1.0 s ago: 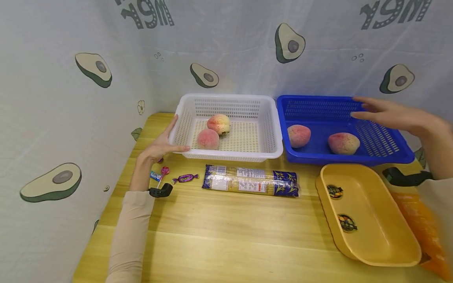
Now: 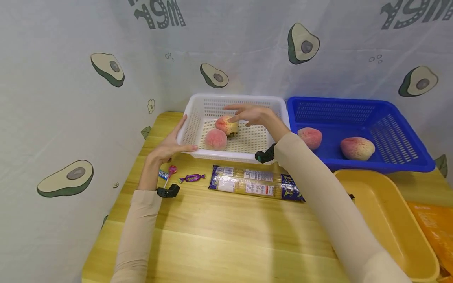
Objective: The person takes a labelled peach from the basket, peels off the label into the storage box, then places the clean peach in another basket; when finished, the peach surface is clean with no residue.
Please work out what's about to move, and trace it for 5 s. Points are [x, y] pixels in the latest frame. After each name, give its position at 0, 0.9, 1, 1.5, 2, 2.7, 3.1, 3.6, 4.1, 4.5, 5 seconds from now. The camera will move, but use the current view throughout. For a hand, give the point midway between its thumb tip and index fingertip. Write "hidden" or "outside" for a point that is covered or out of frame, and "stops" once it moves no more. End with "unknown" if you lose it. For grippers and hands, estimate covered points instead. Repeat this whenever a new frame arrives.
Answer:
yellow and red peach: [226, 125] [227, 125] [227, 125] [226, 123] [226, 121] [253, 179] [255, 216] stops
round black fruit label: [232, 135] [232, 134] [233, 134] [231, 133] [232, 132] [248, 192] [258, 232] stops
left hand: [198, 130] [198, 130] [198, 130] [198, 130] [198, 130] [199, 131] [199, 131] [199, 130] [190, 128] [231, 190] [261, 213]
right hand: [234, 114] [231, 121] [232, 121] [232, 120] [234, 116] [260, 171] [262, 207] [261, 209] [262, 209] [263, 210] [266, 209]

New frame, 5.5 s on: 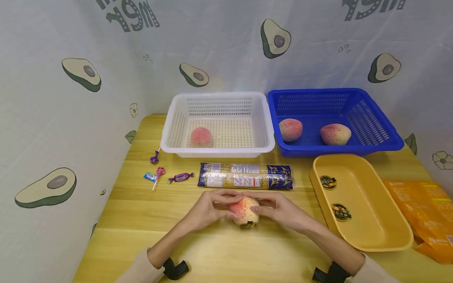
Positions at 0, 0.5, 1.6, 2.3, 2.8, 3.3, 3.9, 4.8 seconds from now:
round black fruit label: [248, 224] [250, 221] [250, 214] [250, 215] [250, 215] [250, 216] [252, 216] [356, 191]
right hand: [255, 202] [257, 200] [258, 202] [260, 208] [259, 207] [258, 207] [265, 209] [369, 186]

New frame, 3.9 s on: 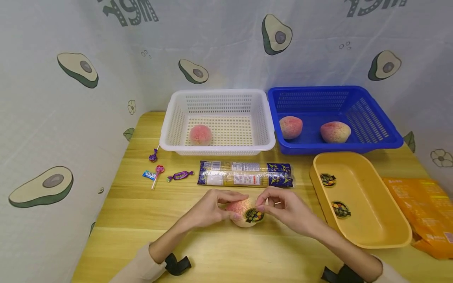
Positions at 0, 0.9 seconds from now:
round black fruit label: [253, 215] [356, 189]
right hand: [267, 208] [369, 184]

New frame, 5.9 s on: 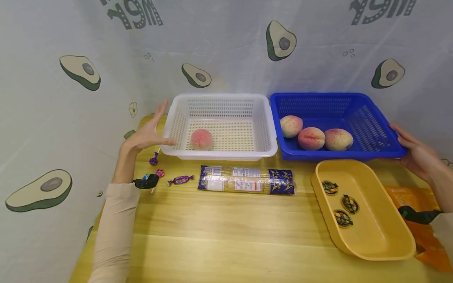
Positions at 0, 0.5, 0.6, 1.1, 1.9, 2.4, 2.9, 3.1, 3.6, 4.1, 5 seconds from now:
pink peach: [202, 139] [202, 139] [202, 139] [202, 139] [202, 139] [202, 139] [203, 140] [203, 139] [209, 127] [235, 144] [243, 213]
left hand: [179, 121] [180, 130] stops

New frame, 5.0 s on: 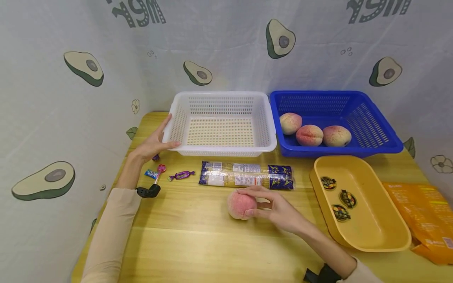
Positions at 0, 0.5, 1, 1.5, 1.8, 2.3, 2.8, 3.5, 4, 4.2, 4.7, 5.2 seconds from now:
pink peach: [242, 205] [242, 205] [242, 206] [242, 206] [244, 208] [247, 209] [248, 214] stops
round black fruit label: hidden hidden hidden hidden hidden [248, 194] [247, 202] [248, 207] stops
left hand: [182, 128] [170, 134] [241, 199] [248, 203] [249, 208] [251, 206] [252, 209] [253, 212] [253, 211] [253, 211] [255, 210] [257, 211]
right hand: [250, 203] [250, 204] [250, 207] [252, 208] [255, 203] [258, 206] [258, 208] [259, 207] [259, 210] [259, 209] [261, 206] [261, 204]

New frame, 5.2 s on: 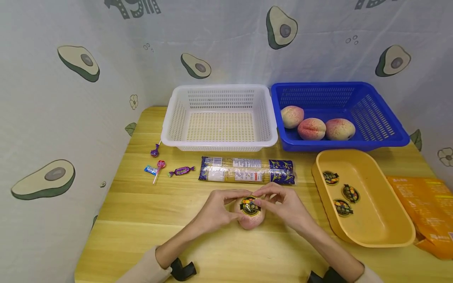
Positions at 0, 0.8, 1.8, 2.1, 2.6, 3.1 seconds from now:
round black fruit label: [250, 207] [250, 208] [249, 212] [254, 210] [296, 191] [354, 169]
right hand: [262, 201] [262, 201] [262, 210] [266, 208] [313, 186] [371, 166]

